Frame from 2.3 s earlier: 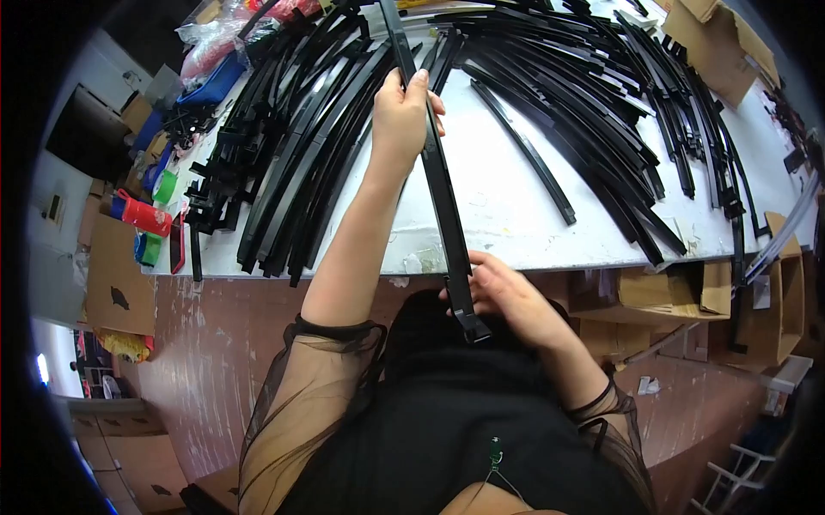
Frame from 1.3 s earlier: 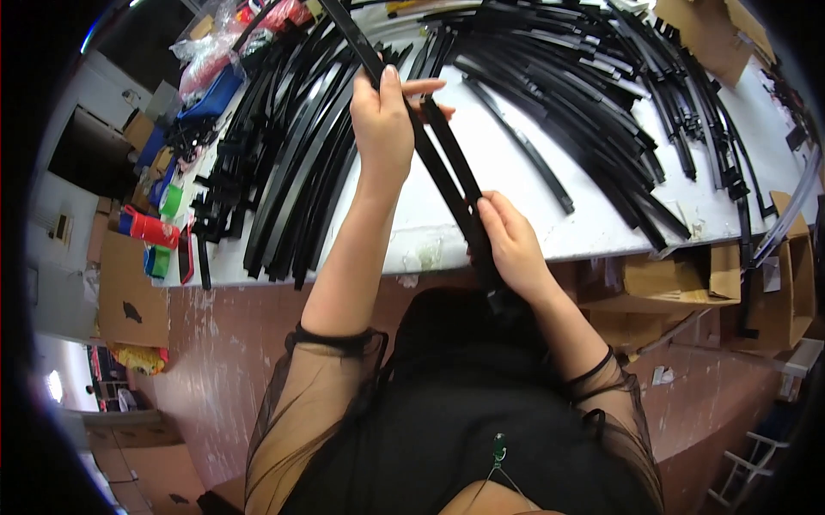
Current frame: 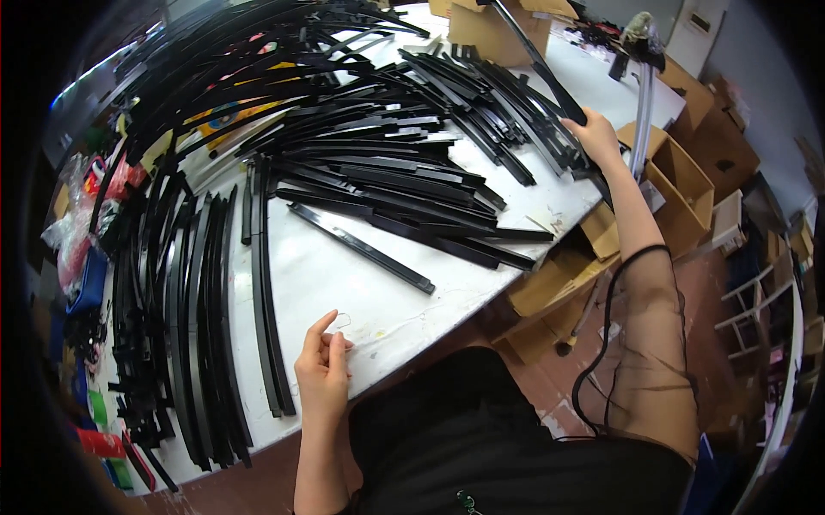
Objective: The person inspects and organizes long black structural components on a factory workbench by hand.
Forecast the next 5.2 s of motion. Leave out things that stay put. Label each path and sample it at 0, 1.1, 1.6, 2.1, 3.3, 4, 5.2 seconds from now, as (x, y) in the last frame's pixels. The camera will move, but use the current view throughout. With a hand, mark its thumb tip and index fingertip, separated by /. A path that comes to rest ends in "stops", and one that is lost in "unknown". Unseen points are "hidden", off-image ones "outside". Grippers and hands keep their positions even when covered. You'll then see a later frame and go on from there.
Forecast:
short black strip with tab end: hidden hidden (406, 282) (394, 315) (410, 335) (420, 345) (332, 382)
flat black channel strip: (361, 247) (361, 247) (346, 244) (250, 284) (235, 390) (237, 397) (128, 309)
left hand: (340, 339)/(335, 315) (333, 339)/(334, 323) (355, 241)/(340, 248) (235, 267)/(254, 258) (235, 389)/(211, 405) (242, 397)/(205, 407) unknown
right hand: (563, 122)/(572, 119) (509, 134)/(497, 144) (423, 307)/(401, 300) (410, 336)/(388, 331) (441, 340)/(423, 329) (448, 341)/(430, 331) (377, 400)/(351, 385)

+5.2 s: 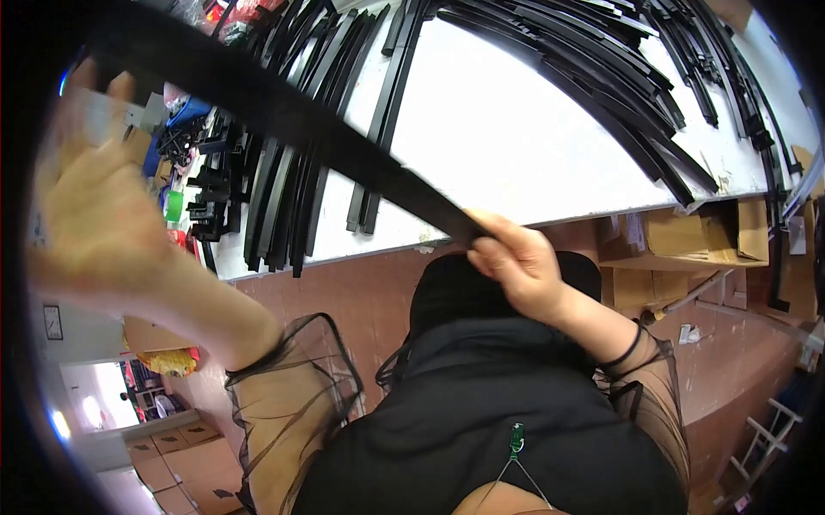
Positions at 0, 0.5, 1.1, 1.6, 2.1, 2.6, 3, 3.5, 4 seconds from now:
short black strip with tab end: (432, 206) (387, 190) (366, 190) outside (406, 17) (406, 4) (406, 4) hidden hidden
flat black channel strip: (219, 77) (206, 100) (145, 212) (273, 16) (368, 130) (377, 120) stops
short black strip with tab end: (677, 153) (677, 153) (677, 153) (677, 153) (677, 153) (677, 153) (662, 139) (741, 119) (731, 136)
right hand: (472, 249)/(452, 220) (540, 116)/(493, 91) (534, 130)/(490, 121) (528, 132)/(489, 129) (505, 137)/(475, 142) (580, 133)/(582, 112) (679, 172)/(684, 129) (732, 129)/(740, 135) (722, 166)/(731, 176)

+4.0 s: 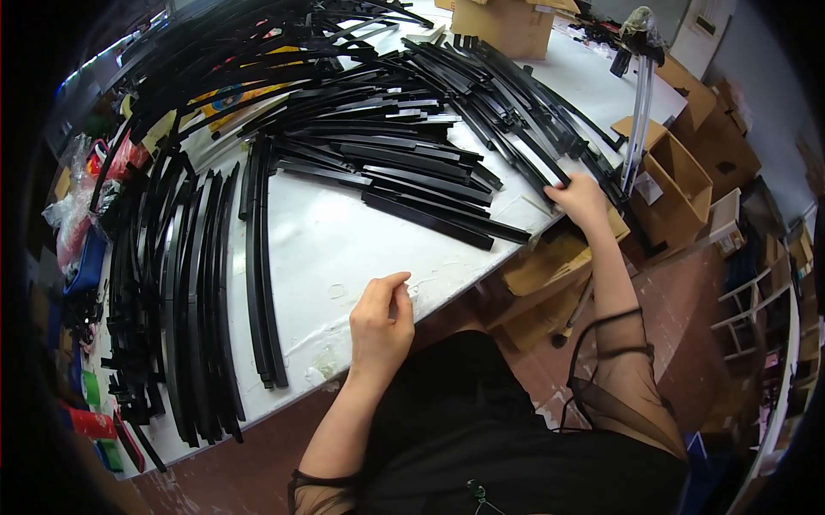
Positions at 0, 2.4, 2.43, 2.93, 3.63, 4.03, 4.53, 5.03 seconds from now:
short black strip with tab end: (548, 164) (522, 99) (519, 97) (546, 145) (533, 160) (558, 162) (570, 163) (627, 221)
glossy black channel strip: hidden hidden hidden hidden hidden hidden (516, 143) (505, 202)
narrow black strip: (518, 160) (495, 156) (495, 156) (495, 156) (495, 156) hidden hidden hidden
left hand: (402, 290)/(405, 279) (280, 497)/(169, 403) (284, 492)/(169, 377) (312, 409)/(230, 332) (335, 403)/(281, 360) (341, 386)/(300, 343) (364, 363)/(345, 330) (454, 307)/(437, 256)
right hand: (549, 192)/(561, 193) (505, 110)/(514, 115) (501, 113)/(511, 117) (535, 161)/(540, 166) (527, 172)/(538, 182) (546, 174)/(551, 183) (565, 175)/(573, 177) (589, 241)/(584, 237)

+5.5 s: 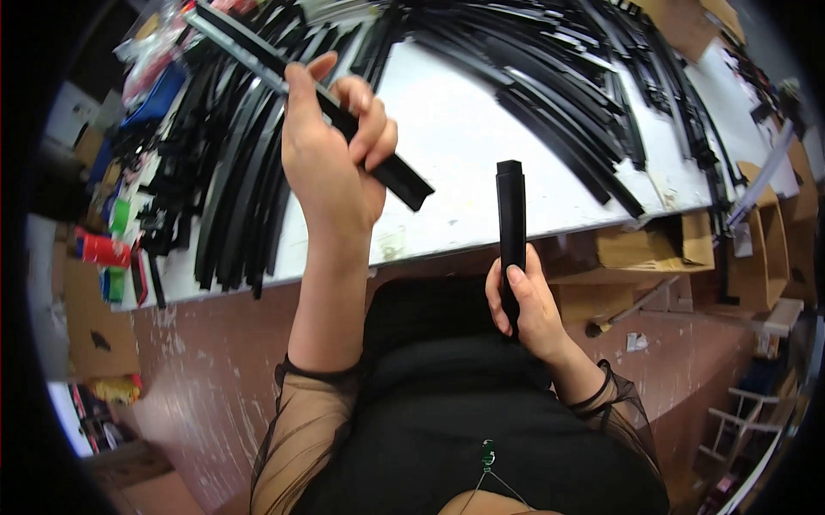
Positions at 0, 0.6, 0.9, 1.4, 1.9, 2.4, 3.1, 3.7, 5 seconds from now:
short black strip with tab end: (513, 245) (453, 261) (448, 262) (446, 263) (447, 262) (433, 262) (425, 260) (419, 258) (418, 265)
glossy black channel strip: (322, 103) (323, 99) (324, 103) (331, 99) (337, 109) (335, 139) (271, 116) (289, 100) (335, 73)
left hand: (290, 76)/(348, 63) (290, 63)/(330, 79) (300, 66)/(335, 79) (297, 61)/(336, 83) (324, 82)/(349, 99) (335, 102)/(330, 121) (288, 76)/(271, 89) (305, 68)/(285, 80) (318, 34)/(348, 62)
right hand: (512, 266)/(494, 273) (465, 291)/(454, 304) (463, 292)/(452, 306) (463, 295)/(452, 309) (467, 293)/(454, 311) (457, 298)/(436, 312) unknown

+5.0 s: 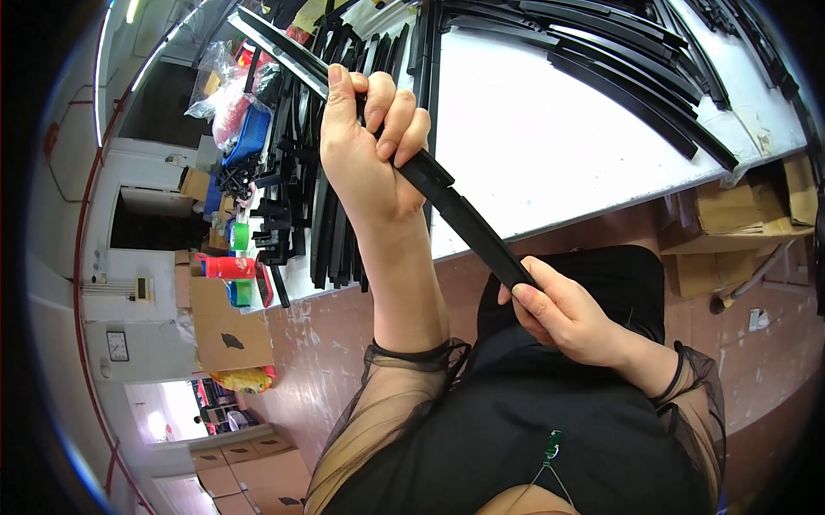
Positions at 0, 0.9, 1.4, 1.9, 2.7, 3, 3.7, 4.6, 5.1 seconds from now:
short black strip with tab end: (490, 247) (586, 176) (568, 151) (569, 143) (562, 140) (564, 138) (573, 150) (738, 34) (716, 10)
glossy black channel strip: (355, 100) (264, 207) (228, 292) (229, 292) (252, 261) (270, 260) hidden (268, 285) (268, 285)
left hand: (327, 75)/(358, 89) (242, 228)/(249, 205) (228, 304)/(230, 292) (230, 301)/(229, 292) (266, 265)/(263, 269) (276, 258)/(279, 265) (234, 239)/(232, 228) (497, 214)/(504, 193) (495, 213)/(505, 197)
right hand: (519, 288)/(507, 301) (584, 213)/(566, 222) (574, 164)/(564, 172) (575, 159)/(565, 168) (569, 158)/(561, 167) (571, 160)/(564, 169) (574, 163)/(567, 171) (735, 55)/(743, 58) (714, 33)/(726, 33)

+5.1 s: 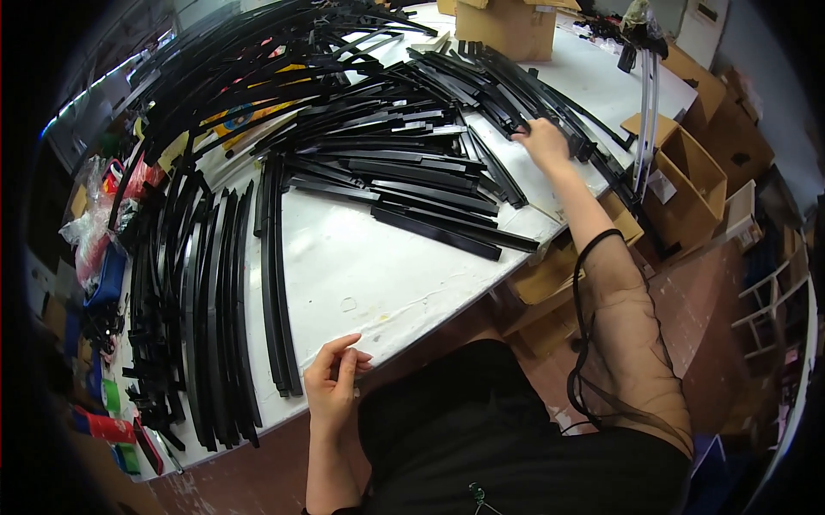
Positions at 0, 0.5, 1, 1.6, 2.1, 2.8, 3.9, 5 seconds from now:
short black strip with tab end: (518, 116) (538, 139) (601, 176) (510, 96) (477, 85) (617, 41) (352, 384) (359, 387)
glossy black channel strip: hidden hidden hidden hidden hidden (503, 138) (229, 321) (216, 324)
left hand: (351, 354)/(355, 339) (354, 356)/(359, 344) (416, 323)/(423, 311) (383, 331)/(389, 321) (390, 341)/(394, 328) (376, 326)/(345, 290) (204, 304)/(214, 298) (180, 302)/(210, 308)
right hand: (515, 138)/(527, 132) (535, 158)/(547, 153) (568, 198)/(572, 202) (504, 108)/(516, 101) (474, 106)/(480, 103) (604, 72)/(593, 69) (363, 393)/(379, 412) (373, 404)/(388, 411)

